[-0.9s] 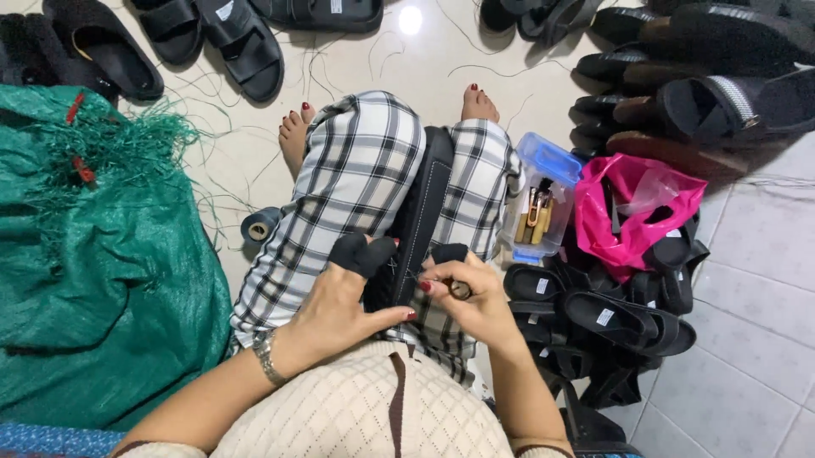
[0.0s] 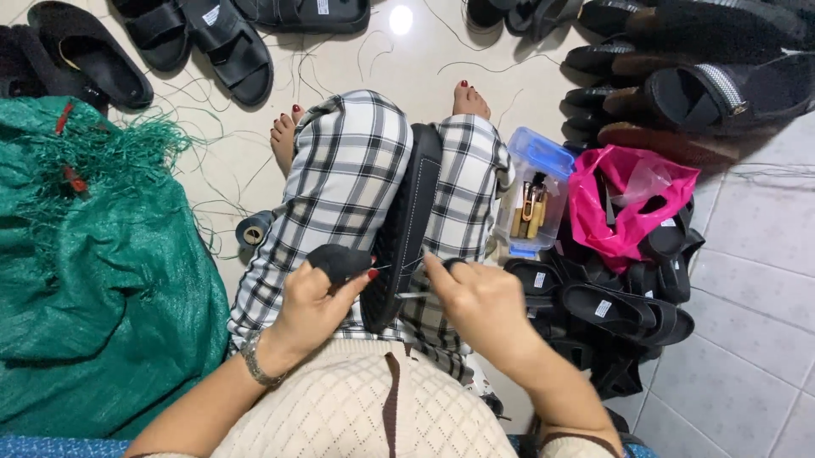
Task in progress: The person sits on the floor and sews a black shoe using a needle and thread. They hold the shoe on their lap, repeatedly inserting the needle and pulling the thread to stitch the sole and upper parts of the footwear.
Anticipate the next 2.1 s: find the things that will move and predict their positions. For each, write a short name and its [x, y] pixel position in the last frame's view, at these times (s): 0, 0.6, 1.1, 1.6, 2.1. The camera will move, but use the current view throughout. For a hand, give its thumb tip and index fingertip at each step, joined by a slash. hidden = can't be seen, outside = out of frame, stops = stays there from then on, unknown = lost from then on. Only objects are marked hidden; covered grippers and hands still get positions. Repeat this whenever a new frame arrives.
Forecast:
wooden-handled sewing awl: [427, 295] [458, 288] [474, 251] [411, 251] [427, 287]
left hand: [379, 281]/[375, 263] [365, 300]/[330, 306] [376, 303]/[339, 314] [400, 315]/[360, 303] [378, 347]/[344, 326]
right hand: [443, 272]/[433, 259] [437, 280]/[434, 260] [447, 240]/[446, 252] [388, 250]/[430, 176] [407, 285]/[431, 218]

